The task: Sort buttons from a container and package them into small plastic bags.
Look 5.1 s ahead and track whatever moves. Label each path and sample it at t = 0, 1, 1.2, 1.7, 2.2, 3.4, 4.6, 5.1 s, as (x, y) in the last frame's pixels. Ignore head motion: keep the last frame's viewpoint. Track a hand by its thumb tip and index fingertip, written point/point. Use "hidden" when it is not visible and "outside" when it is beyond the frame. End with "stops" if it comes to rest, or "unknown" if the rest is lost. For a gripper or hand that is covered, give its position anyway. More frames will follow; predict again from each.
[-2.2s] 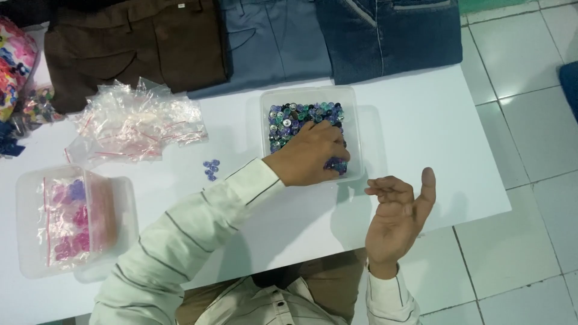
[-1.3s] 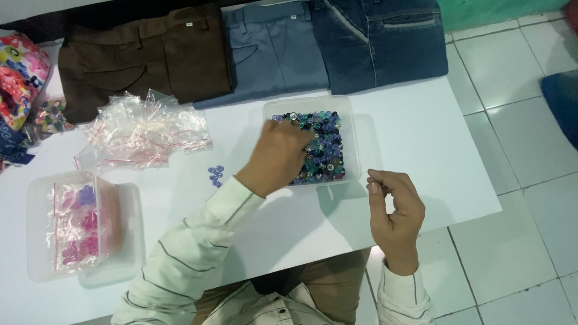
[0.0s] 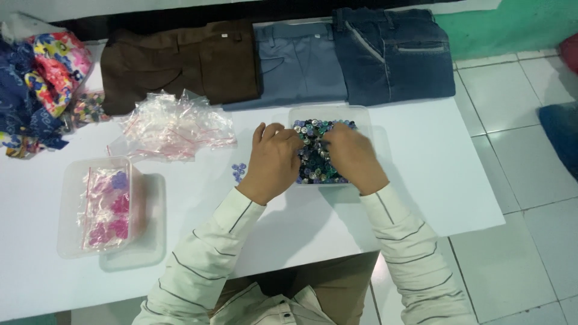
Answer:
left hand: (292, 156)/(300, 148) (311, 148)/(316, 141) (309, 148)/(314, 141) (291, 159)/(294, 153) (241, 210)/(242, 202) (233, 199)/(232, 194) (229, 195)/(223, 178) (227, 195)/(227, 173)
right hand: (332, 147)/(325, 143) (337, 143)/(332, 129) (325, 149)/(323, 138) (332, 136)/(326, 132) (280, 185)/(273, 171) (239, 197)/(238, 192) (235, 191)/(241, 167) (234, 188)/(235, 167)

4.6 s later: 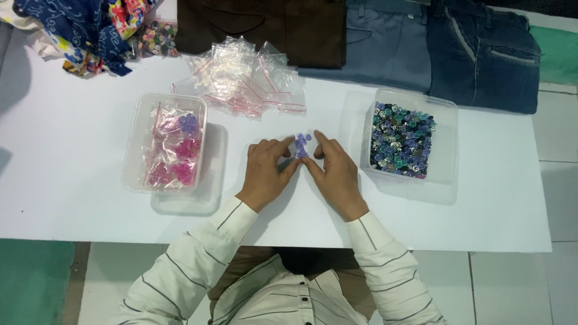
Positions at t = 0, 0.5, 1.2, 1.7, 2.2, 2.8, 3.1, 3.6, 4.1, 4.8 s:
small clear zip bag: hidden hidden hidden (238, 68) (298, 93) (291, 102) (290, 109) (294, 116) (294, 116) (295, 121)
left hand: (297, 161)/(292, 142) (295, 160)/(298, 139) (263, 109)/(257, 90) (244, 84)/(244, 76) (289, 91)/(292, 79) (307, 119)/(294, 76) (303, 118)/(294, 81) (308, 123)/(298, 96) (308, 130)/(300, 104) (308, 132)/(307, 103)
right hand: (305, 158)/(314, 135) (302, 156)/(305, 134) (313, 147)/(314, 136) (316, 153)/(315, 143) (325, 128)/(339, 109) (310, 104)/(316, 93) (305, 106)/(309, 110) (310, 103)/(310, 102) (312, 104)/(306, 102) (304, 114)/(305, 108)

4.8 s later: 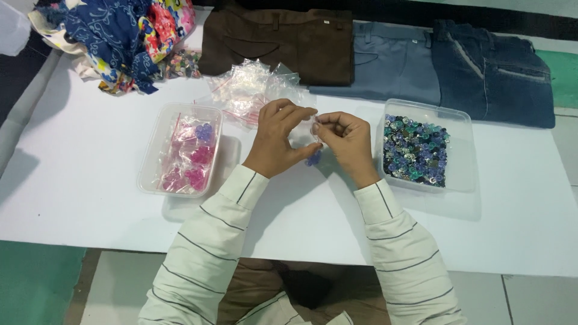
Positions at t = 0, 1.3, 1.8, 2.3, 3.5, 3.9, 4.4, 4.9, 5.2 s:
small clear zip bag: (304, 132) (294, 128) (300, 134) (295, 126) (304, 134) (293, 123) (295, 127) (303, 132) (284, 112)
bunch of purple buttons: (313, 158) (311, 157) (310, 160) (311, 158) (311, 163) (310, 162) (310, 163) (301, 138) (280, 117)
left hand: (317, 142)/(316, 113) (308, 139)/(303, 113) (317, 145)/(312, 118) (311, 134)/(300, 110) (319, 144)/(313, 115) (307, 126)/(295, 104) (309, 131)/(299, 107) (318, 141)/(309, 114) (297, 115)/(283, 92)
right hand: (313, 125)/(315, 119) (320, 156)/(314, 145) (313, 130)/(306, 119) (320, 153)/(310, 155) (318, 120)/(313, 113) (317, 167)/(311, 154) (319, 162)/(313, 154) (327, 122)/(324, 114) (325, 119)/(326, 108)

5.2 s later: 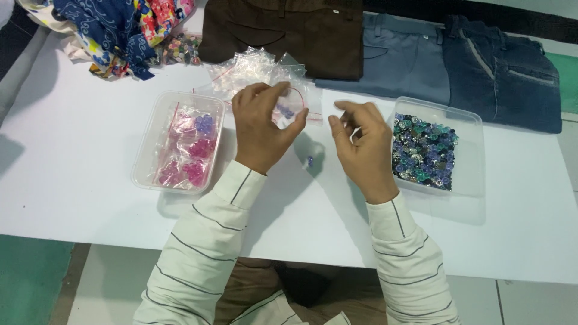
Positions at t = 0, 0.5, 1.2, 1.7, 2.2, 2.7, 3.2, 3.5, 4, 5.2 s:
small clear zip bag: (289, 107) (296, 112) (310, 130) (314, 131) (315, 133) (290, 143) (161, 137) (167, 137) (176, 134) (188, 128)
bunch of purple buttons: (285, 112) (293, 116) (307, 133) (309, 141) (312, 144) (298, 155) (173, 144) (182, 135) (185, 137) (198, 132)
left hand: (303, 110)/(289, 85) (312, 118)/(299, 91) (320, 137)/(316, 109) (313, 156)/(309, 120) (305, 125)/(305, 122) (262, 143)/(263, 144) (136, 134)/(141, 133) (143, 146)/(142, 147) (157, 148)/(153, 143) (351, 196)/(351, 180)
right hand: (334, 116)/(335, 104) (313, 164)/(311, 155) (317, 126)/(329, 106) (327, 125)/(326, 127) (304, 146)/(310, 127) (299, 144)/(293, 134) (181, 140)/(180, 128) (182, 143)/(179, 124) (188, 150)/(194, 146) (347, 234)/(340, 224)

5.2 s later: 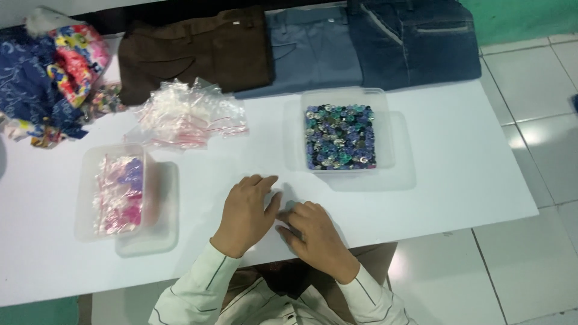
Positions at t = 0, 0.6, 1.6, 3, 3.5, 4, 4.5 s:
left hand: (278, 193)/(277, 178) (367, 164)/(377, 158) (337, 139)/(340, 152) (291, 132)/(297, 127) stops
right hand: (278, 229)/(274, 221) (323, 221)/(316, 215) (341, 219)/(333, 210) (346, 119)/(336, 112) (356, 138)/(356, 144) (353, 121)/(347, 115) (358, 144)/(359, 150)

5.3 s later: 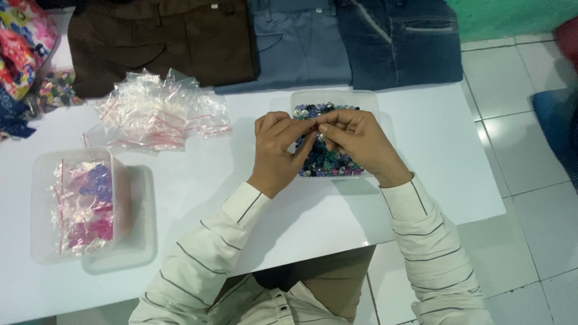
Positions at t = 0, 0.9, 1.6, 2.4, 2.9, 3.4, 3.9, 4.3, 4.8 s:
pink button: (316, 127) (304, 131) (306, 134) (303, 135) (262, 157) (245, 169) (231, 179) stops
pink button: hidden hidden hidden hidden (280, 155) (257, 167) (238, 178) (242, 175) (242, 175)
left hand: (315, 131)/(317, 121) (304, 133)/(306, 131) (303, 134)/(306, 129) (300, 138)/(303, 132) (263, 159)/(261, 152) (228, 183)/(228, 178) (230, 186)/(230, 177) (230, 196)/(225, 180) (270, 225)/(270, 204)
right hand: (322, 129)/(314, 122) (326, 134)/(309, 129) (324, 134)/(320, 130) (339, 121)/(335, 116) (277, 163)/(275, 156) (236, 183)/(235, 179) (241, 188)/(236, 186) (248, 201)/(244, 194) (312, 229)/(310, 210)

